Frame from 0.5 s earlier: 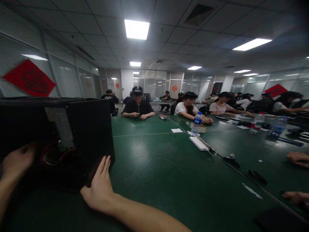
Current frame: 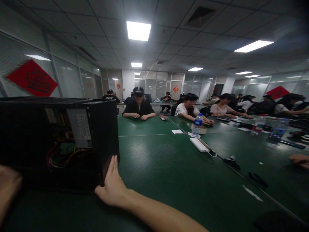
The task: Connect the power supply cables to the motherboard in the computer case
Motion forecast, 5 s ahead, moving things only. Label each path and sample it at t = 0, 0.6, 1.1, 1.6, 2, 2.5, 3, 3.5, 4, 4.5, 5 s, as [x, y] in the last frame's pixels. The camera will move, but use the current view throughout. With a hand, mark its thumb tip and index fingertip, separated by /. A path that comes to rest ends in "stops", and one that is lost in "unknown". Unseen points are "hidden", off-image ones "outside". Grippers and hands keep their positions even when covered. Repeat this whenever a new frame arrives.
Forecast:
black open computer case: [56, 144] [121, 136] [145, 136] [146, 135] [142, 136] stops
multicolored power cable bundle with black connector: [63, 157] [63, 157] [63, 157] [63, 157] [146, 141] [144, 132] [159, 134] [153, 137] [150, 136] [149, 135] [147, 137]
right hand: [96, 194]/[112, 158] [160, 167]/[154, 154] [180, 161]/[176, 156] [168, 155]/[174, 162] [126, 150]/[132, 148] [139, 126]/[138, 130] [156, 124]/[163, 136] [150, 127]/[152, 136] [145, 135]/[145, 136] [146, 138]/[145, 138] [145, 140]/[143, 138]

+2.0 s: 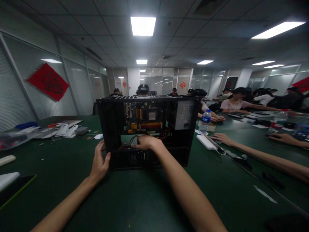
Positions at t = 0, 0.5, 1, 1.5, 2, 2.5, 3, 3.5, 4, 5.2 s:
multicolored power cable bundle with black connector: [151, 137] [148, 128] [162, 129] [157, 132] [154, 131] [153, 131] [151, 133] [152, 135] [150, 135] [154, 128]
left hand: [109, 153]/[105, 143] [141, 121]/[144, 118] [161, 138]/[164, 116] [154, 135]/[156, 114] [151, 137]/[154, 119] [151, 137]/[153, 120] [149, 136]/[152, 120] [152, 140]/[155, 120] [148, 140]/[152, 126] [155, 131]/[157, 116]
right hand: [132, 146]/[138, 144] [143, 122]/[142, 126] [159, 120]/[167, 132] [153, 123]/[156, 132] [149, 130]/[149, 132] [150, 133]/[149, 134] [149, 136]/[147, 133] [150, 134]/[156, 136] [148, 138]/[145, 136] [156, 129]/[146, 120]

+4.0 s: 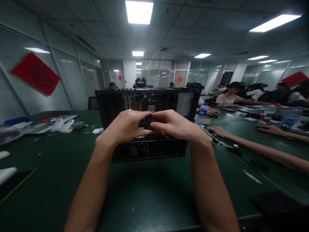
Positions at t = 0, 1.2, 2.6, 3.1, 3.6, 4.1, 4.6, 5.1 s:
multicolored power cable bundle with black connector: [152, 125] [156, 119] [152, 131] stops
left hand: [150, 131]/[153, 117] [157, 122]/[158, 107] [147, 125]/[148, 124] [147, 127]/[148, 126] [147, 127]/[148, 127] [148, 127]/[148, 127] [147, 127]/[148, 127] [147, 127]/[147, 123]
right hand: [150, 128]/[147, 127] [158, 120]/[148, 111] [159, 129]/[157, 128] [157, 131]/[156, 130] stops

